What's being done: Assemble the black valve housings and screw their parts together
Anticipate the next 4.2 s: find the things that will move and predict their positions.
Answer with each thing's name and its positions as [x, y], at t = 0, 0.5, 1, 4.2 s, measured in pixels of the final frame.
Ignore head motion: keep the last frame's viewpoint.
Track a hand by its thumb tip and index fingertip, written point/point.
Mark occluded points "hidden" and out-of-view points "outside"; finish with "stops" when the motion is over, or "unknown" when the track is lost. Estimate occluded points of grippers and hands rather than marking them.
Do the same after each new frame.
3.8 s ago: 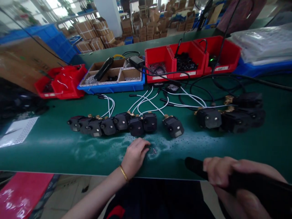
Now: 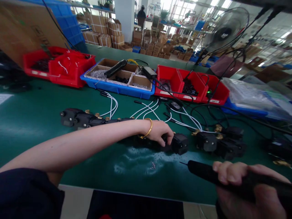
black electric screwdriver: [237, 181] [252, 203] [254, 209] [211, 173]
black valve housing: [165, 142] [172, 138] stops
black valve housing: [141, 142] [141, 142] [141, 142] [150, 131]
left hand: [164, 145]/[168, 144] [154, 161]/[157, 162] [149, 163]/[151, 167] [151, 141]/[154, 137]
right hand: [263, 186]/[254, 169] [235, 196]/[236, 181] [236, 199]/[242, 185] [231, 186]/[229, 168]

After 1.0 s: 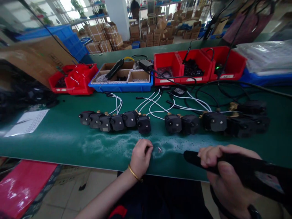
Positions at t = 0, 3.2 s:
black electric screwdriver: [237, 169] [184, 139]
black valve housing: [144, 124] [150, 119]
left hand: [151, 147]/[153, 150] [151, 128]/[153, 124]
right hand: [220, 163]/[228, 151] [192, 144]/[199, 133]

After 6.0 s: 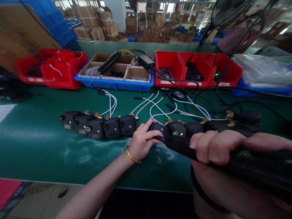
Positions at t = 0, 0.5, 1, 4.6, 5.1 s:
black electric screwdriver: [230, 159] [237, 165] [278, 218] hidden outside

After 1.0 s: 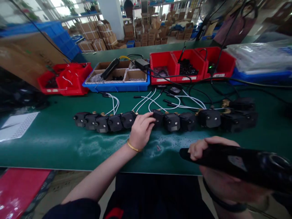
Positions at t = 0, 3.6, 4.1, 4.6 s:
black electric screwdriver: [230, 162] hidden [246, 175] [184, 148]
black valve housing: [128, 120] hidden hidden [143, 128]

